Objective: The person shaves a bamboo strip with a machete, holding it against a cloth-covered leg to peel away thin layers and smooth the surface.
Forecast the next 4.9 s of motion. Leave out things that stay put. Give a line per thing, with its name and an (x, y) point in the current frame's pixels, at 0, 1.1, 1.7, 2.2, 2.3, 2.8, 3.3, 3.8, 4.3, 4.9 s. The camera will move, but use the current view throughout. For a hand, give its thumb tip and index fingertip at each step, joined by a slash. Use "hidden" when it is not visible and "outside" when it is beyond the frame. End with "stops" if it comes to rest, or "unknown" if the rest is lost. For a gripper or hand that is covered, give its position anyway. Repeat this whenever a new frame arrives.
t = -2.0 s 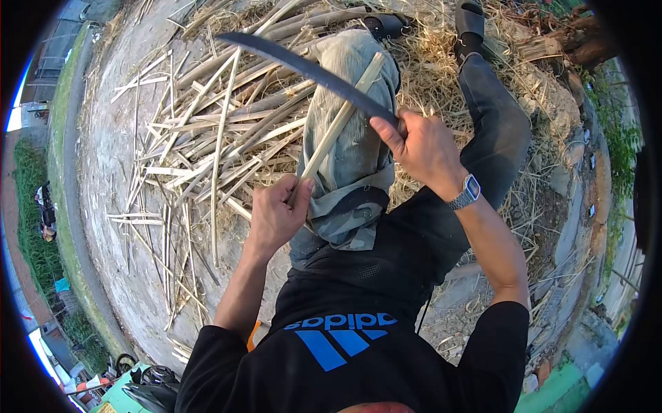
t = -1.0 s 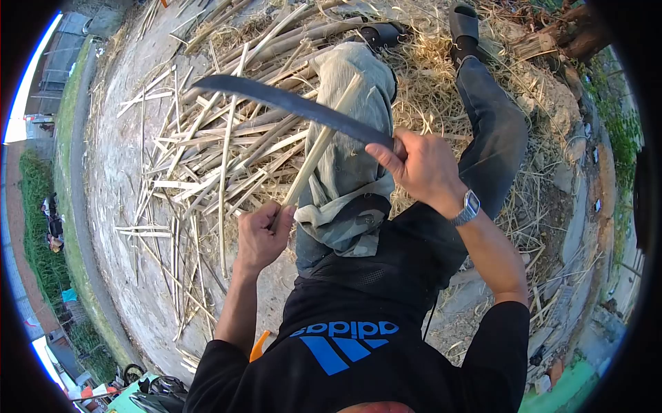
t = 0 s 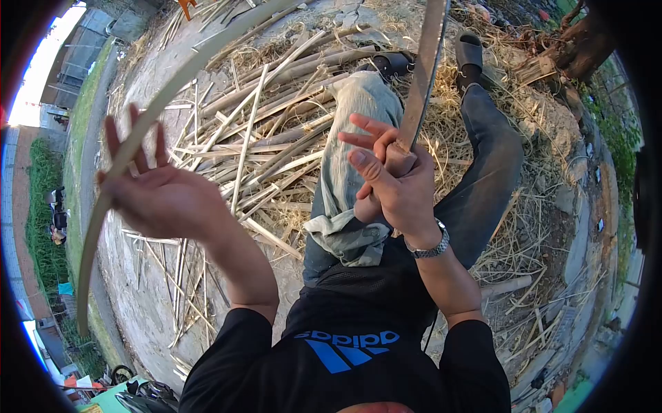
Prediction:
machete: (421, 83) (420, 109) (413, 112) (393, 113) (406, 114) (367, 120) (376, 117) (384, 112) (380, 109) (410, 98)
long thin bamboo strip: (155, 108) (381, 140) (391, 132) (393, 124) (399, 124) (386, 117) (386, 111) (403, 123) (392, 112) (397, 119)
left hand: (100, 181)/(110, 141) (290, 183)/(287, 186) (309, 180)/(302, 186) (328, 162)/(322, 168) (329, 163)/(324, 168) (333, 151)/(331, 160) (325, 161)/(331, 166) (330, 167)/(330, 184) (334, 159)/(337, 176) (328, 170)/(330, 161)
right hand: (351, 151)/(370, 155) (414, 142)/(420, 147) (422, 135)/(431, 147) (403, 143)/(412, 155) (417, 140)/(425, 153) (384, 152)/(394, 162) (396, 161)/(406, 171) (404, 146)/(414, 157) (393, 143)/(404, 156) (411, 131)/(422, 143)

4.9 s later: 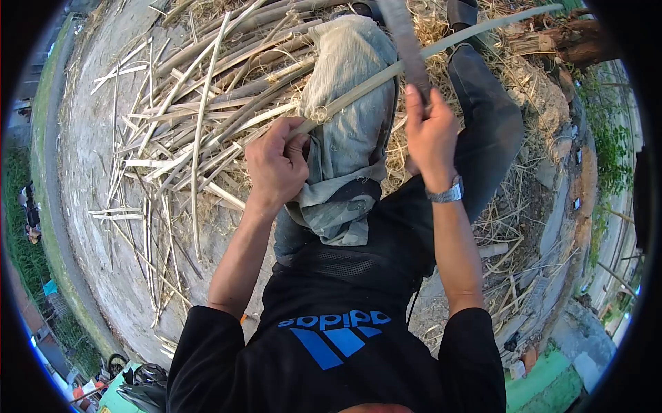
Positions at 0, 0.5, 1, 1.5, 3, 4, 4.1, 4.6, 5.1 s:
machete: (408, 50) (318, 86) (411, 49) (441, 36) (402, 61) (471, 56) (522, 57) (500, 58) (489, 70)
long thin bamboo strip: (391, 72) (383, 74) (365, 70) (406, 85) outside (424, 67) (413, 47) (452, 92) (443, 104)
left hand: (300, 131)/(303, 121) (308, 131)/(306, 121) (322, 146)/(321, 138) (310, 159)/(308, 149) (266, 122)/(269, 118) (308, 154)/(298, 159) (287, 153)/(282, 158) (329, 189)/(309, 193) (254, 150)/(252, 127)
right hand: (407, 88)/(417, 103) (357, 141)/(377, 152) (350, 130)/(377, 101) (398, 114)/(422, 106) (380, 177)/(397, 156) (412, 129)/(434, 127) (443, 115)/(463, 110) (421, 107)/(443, 93) (389, 124)/(417, 115)

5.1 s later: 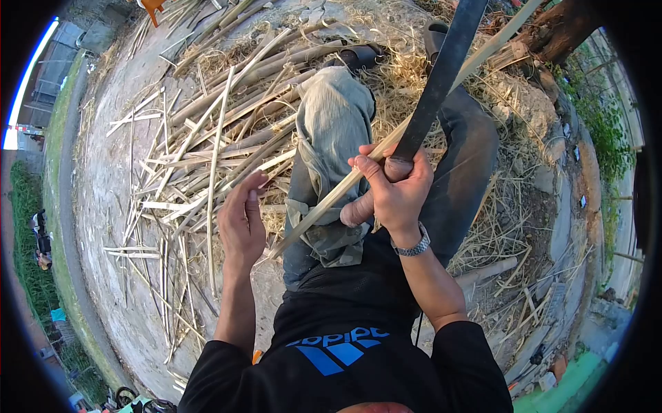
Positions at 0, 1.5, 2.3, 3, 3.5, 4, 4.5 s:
machete: (434, 93) (529, 179) (477, 181) (447, 179) (440, 173) (525, 195) (463, 172)
long thin bamboo strip: (401, 131) (410, 184) (428, 191) (415, 177) (409, 177) (394, 170) (368, 186)
left hand: (260, 185)/(257, 168) (260, 165)/(251, 154) (290, 175)/(284, 160) (305, 183)/(292, 176) (302, 182)/(291, 177) (235, 189)/(220, 204) (221, 161)/(196, 165)
right hand: (360, 155)/(381, 144) (515, 200)/(502, 204) (471, 221)/(465, 234) (459, 221)/(453, 234) (454, 218)/(448, 227) (507, 213)/(497, 219) (463, 205)/(457, 215)

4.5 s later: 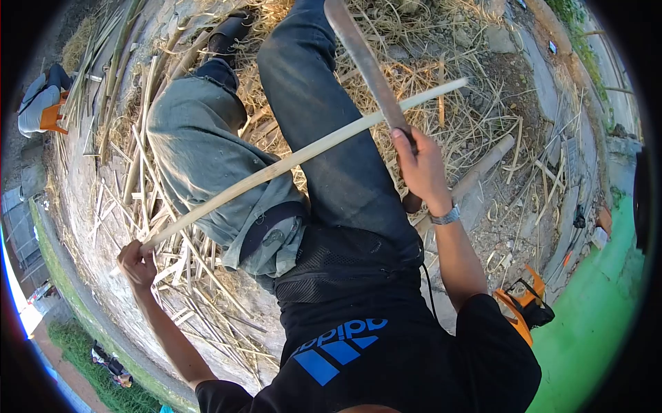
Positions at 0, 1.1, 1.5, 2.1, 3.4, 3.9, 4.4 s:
machete: (380, 88) (401, 82) (400, 80) (471, 51) outside (261, 101) (190, 147)
long thin bamboo strip: (295, 159) (319, 143) (323, 138) (135, 150) (204, 174) (227, 163) (202, 152)
left hand: (149, 240)/(140, 253) (225, 233)/(217, 262) (235, 231)/(226, 264) (133, 242)/(153, 240) (167, 217)/(162, 219) (183, 233)/(178, 234) (181, 204)/(176, 212)
right hand: (401, 128)/(402, 141) (411, 130)/(411, 147) (405, 132)/(405, 145) (424, 125)/(426, 129) (379, 72)/(389, 61) (302, 138)/(318, 158) (226, 170)/(249, 168)

